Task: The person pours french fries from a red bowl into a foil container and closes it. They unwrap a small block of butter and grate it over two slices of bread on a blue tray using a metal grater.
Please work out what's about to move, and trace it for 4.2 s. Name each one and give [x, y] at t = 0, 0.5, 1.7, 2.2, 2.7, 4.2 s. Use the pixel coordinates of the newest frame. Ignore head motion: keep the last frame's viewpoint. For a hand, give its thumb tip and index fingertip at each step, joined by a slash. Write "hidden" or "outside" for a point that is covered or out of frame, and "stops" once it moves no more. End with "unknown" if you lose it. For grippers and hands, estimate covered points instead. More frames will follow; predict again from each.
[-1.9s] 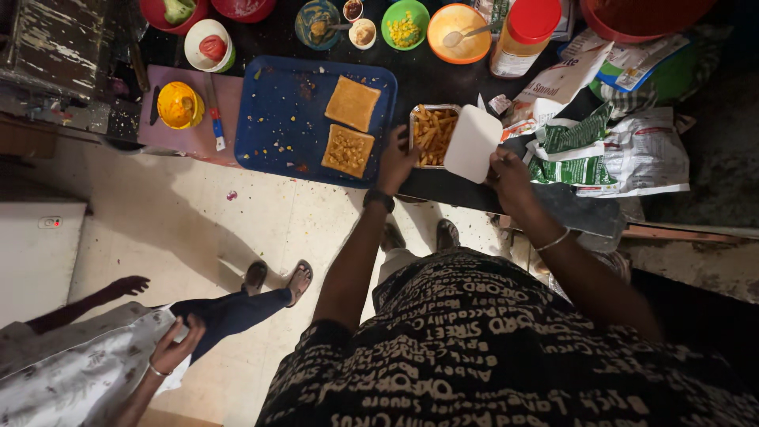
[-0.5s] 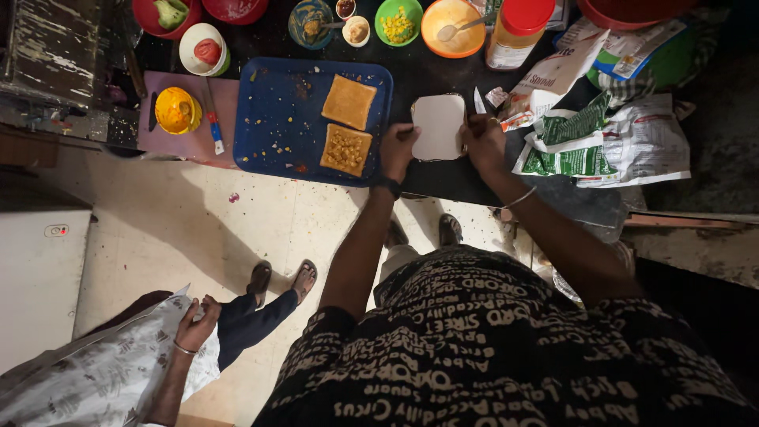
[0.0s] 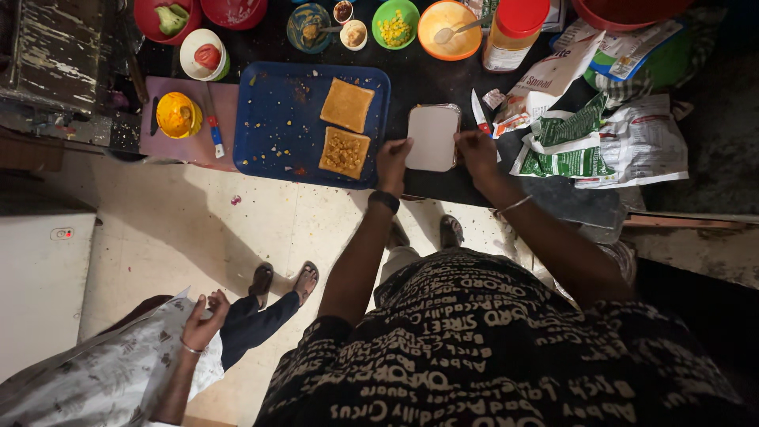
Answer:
foil container of french fries: [435, 136] [432, 135] [433, 135] [416, 144] [308, 200] hidden
white container lid: [432, 139] [431, 135] [433, 134] [416, 142] [308, 198] hidden
left hand: [414, 134]/[411, 135] [416, 133]/[412, 133] [419, 128]/[417, 129] [403, 158]/[395, 146] [316, 223]/[299, 221] [358, 190]/[357, 173]
right hand: [452, 131]/[454, 135] [455, 121]/[460, 124] [446, 125]/[450, 129] [438, 127]/[442, 127] [309, 172]/[306, 168] [431, 155]/[425, 151]

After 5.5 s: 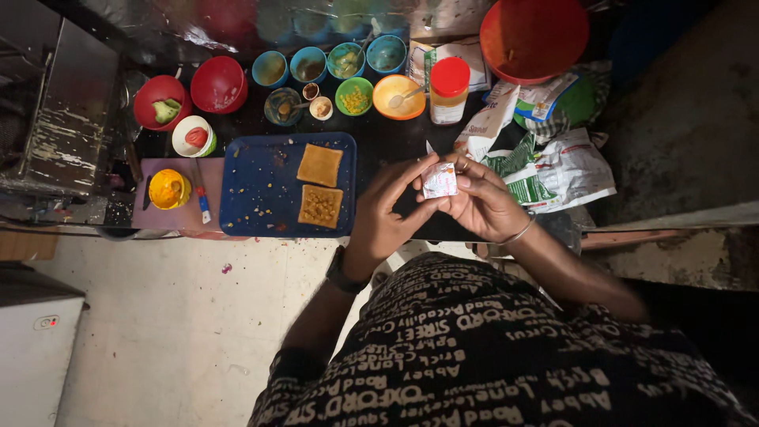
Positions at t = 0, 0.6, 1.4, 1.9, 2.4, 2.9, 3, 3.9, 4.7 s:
small butter block: [439, 180] [443, 185] [440, 204] [437, 199] [417, 197] [421, 206] [421, 206] [432, 213] [431, 203]
foil butter wrapper: [439, 180] [443, 185] [440, 204] [437, 199] [417, 197] [421, 206] [421, 206] [432, 213] [431, 203]
left hand: [439, 203]/[432, 152] [447, 200]/[446, 165] [438, 214]/[437, 182] [432, 208]/[432, 180] [416, 210]/[413, 183] [424, 221]/[417, 186] [425, 221]/[419, 187] [430, 230]/[429, 198] [427, 212]/[421, 183]
right hand: [462, 180]/[439, 165] [453, 189]/[459, 170] [453, 201]/[452, 186] [446, 198]/[456, 184] [430, 199]/[438, 182] [432, 213]/[432, 192] [434, 212]/[434, 197] [452, 212]/[448, 203] [448, 196]/[458, 208]

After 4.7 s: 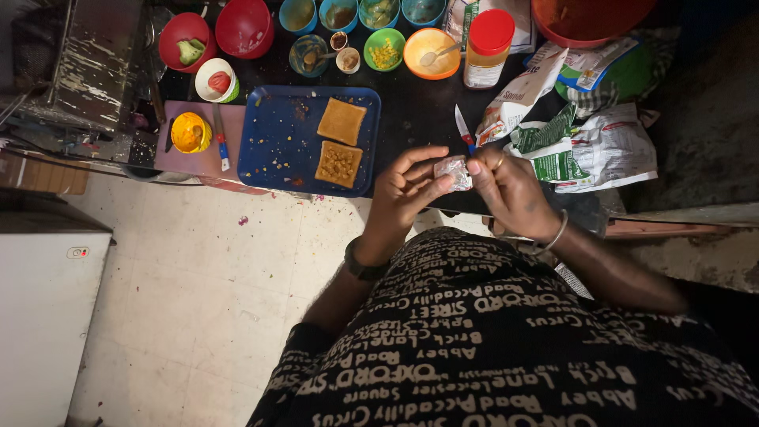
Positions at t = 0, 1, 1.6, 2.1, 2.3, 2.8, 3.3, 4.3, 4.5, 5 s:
small butter block: [452, 173] [440, 162] [440, 165] [439, 161] [437, 160] [431, 185] [432, 187] [437, 171] [434, 171] [424, 186]
foil butter wrapper: [452, 173] [440, 162] [440, 165] [439, 161] [437, 160] [431, 185] [432, 187] [437, 171] [431, 168] [423, 181]
left hand: [447, 182]/[444, 151] [438, 174]/[434, 149] [428, 168]/[433, 145] [434, 169]/[433, 146] [434, 169]/[432, 145] [430, 193]/[425, 172] [423, 189]/[424, 166] [420, 172]/[427, 152] [427, 184]/[423, 153] [431, 201]/[419, 173]
right hand: [470, 168]/[479, 181] [457, 178]/[464, 167] [466, 157]/[459, 153] [463, 168]/[459, 151] [458, 173]/[458, 154] [450, 184]/[453, 172] [459, 165]/[447, 171] [453, 164]/[452, 178] [449, 159]/[450, 173] [429, 180]/[435, 188]

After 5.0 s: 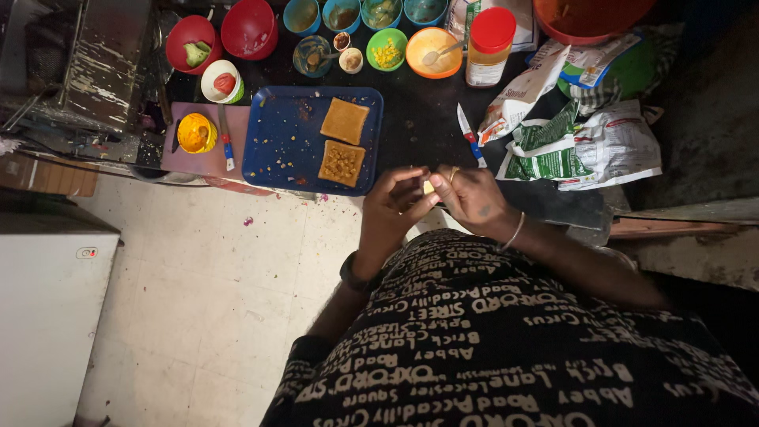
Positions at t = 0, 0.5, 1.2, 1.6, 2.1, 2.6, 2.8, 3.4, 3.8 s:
small butter block: [427, 185] [416, 188] [409, 169] [406, 180] [406, 171] [416, 160] [418, 158] [417, 151] [426, 146]
foil butter wrapper: [426, 180] [419, 180] [411, 170] [415, 178] [426, 164] [430, 159] [437, 154] [437, 136] [431, 133]
left hand: [433, 200]/[422, 172] [414, 195]/[416, 173] [408, 179]/[407, 163] [405, 188]/[405, 172] [396, 172]/[402, 163] [416, 162]/[416, 153] [411, 160]/[418, 154] [415, 155]/[415, 145] [426, 155]/[416, 147]
right hand: [432, 179]/[438, 187] [449, 160]/[460, 180] [419, 181]/[415, 162] [419, 187]/[423, 177] [432, 165]/[431, 166] [433, 155]/[431, 159] [441, 151]/[438, 152] [448, 145]/[443, 139] [447, 147]/[442, 143]

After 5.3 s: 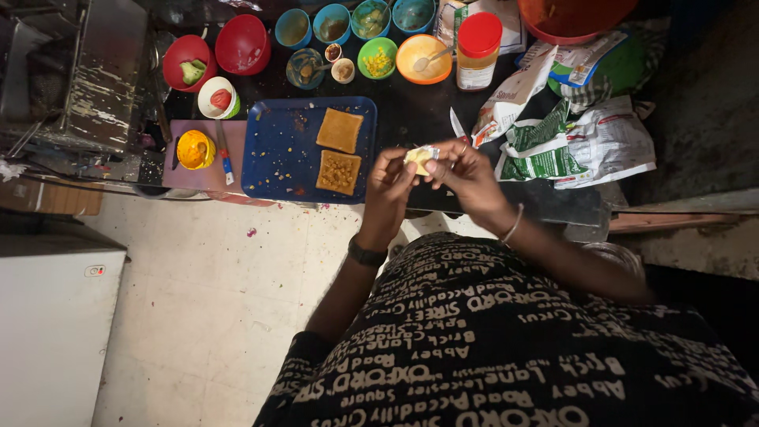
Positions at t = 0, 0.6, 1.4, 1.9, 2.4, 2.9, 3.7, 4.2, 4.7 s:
small butter block: [419, 160] [407, 184] [390, 165] [366, 186] [378, 191] [386, 183] [398, 195] [378, 214] [376, 206]
foil butter wrapper: [429, 153] [408, 173] [401, 150] [406, 160] stops
large red bowl: [575, 12] [575, 12] [575, 12] [575, 12] [605, 3] [682, 5] outside stops
jar with red lid: [477, 51] [477, 51] [477, 51] [477, 51] [477, 51] [477, 51] [480, 52] [455, 102] [486, 69]
left hand: [411, 165]/[409, 152] [398, 186]/[398, 173] [389, 167]/[396, 161] [366, 188]/[371, 186] [378, 192]/[382, 188] [387, 186]/[389, 183] [402, 199]/[401, 194] [381, 216]/[379, 211] [379, 209]/[379, 205]
right hand: [430, 165]/[426, 154] [417, 186]/[419, 184] [440, 149]/[441, 149] [530, 109]/[537, 111] [637, 21]/[590, 20] [682, 1]/outside [486, 94]/[532, 38] [469, 155]/[484, 104] [522, 83]/[550, 54]

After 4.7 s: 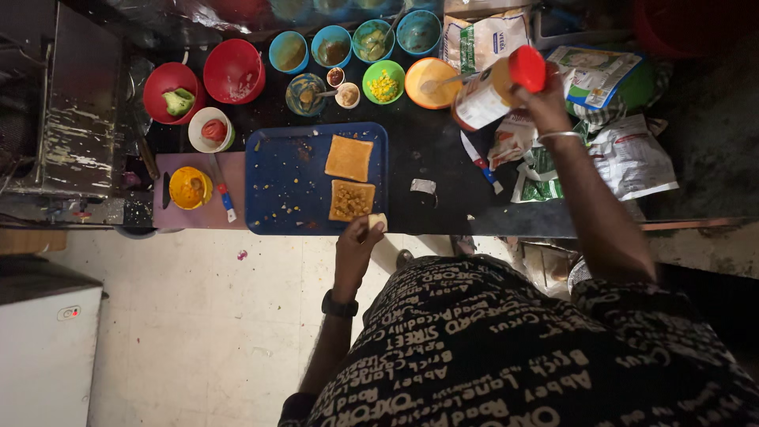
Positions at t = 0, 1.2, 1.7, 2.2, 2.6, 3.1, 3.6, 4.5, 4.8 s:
small butter block: [377, 222] [421, 190] [419, 189] [422, 196] [466, 229] [500, 260] hidden hidden hidden
jar with red lid: [498, 90] [507, 72] stops
white and orange packet: [512, 140] [512, 140] [512, 140] [512, 140] [512, 140] [512, 140] [485, 144] [476, 106] [479, 115]
blue, green and white packet: [591, 76] [591, 76] [591, 76] [591, 76] [591, 76] [555, 71] [538, 52] [559, 78] [559, 78]
crumpled silver-white bag: [632, 158] [632, 158] [632, 158] [632, 158] [632, 158] [632, 158] [582, 162] [560, 181] [580, 175]
left hand: [380, 225]/[379, 220] [416, 201]/[417, 188] [413, 198]/[414, 187] [406, 205]/[408, 185] [394, 201]/[398, 208] [516, 117]/[536, 110] [500, 94]/[500, 42] [492, 149]/[503, 115] [462, 221]/[466, 203]
right hand: [513, 90]/[536, 59] [430, 206]/[429, 190] [422, 198]/[424, 186] [420, 207]/[428, 192] [454, 236]/[464, 221] [486, 257]/[492, 255] [556, 183]/[556, 190] [543, 196]/[549, 196] [573, 192]/[594, 191]

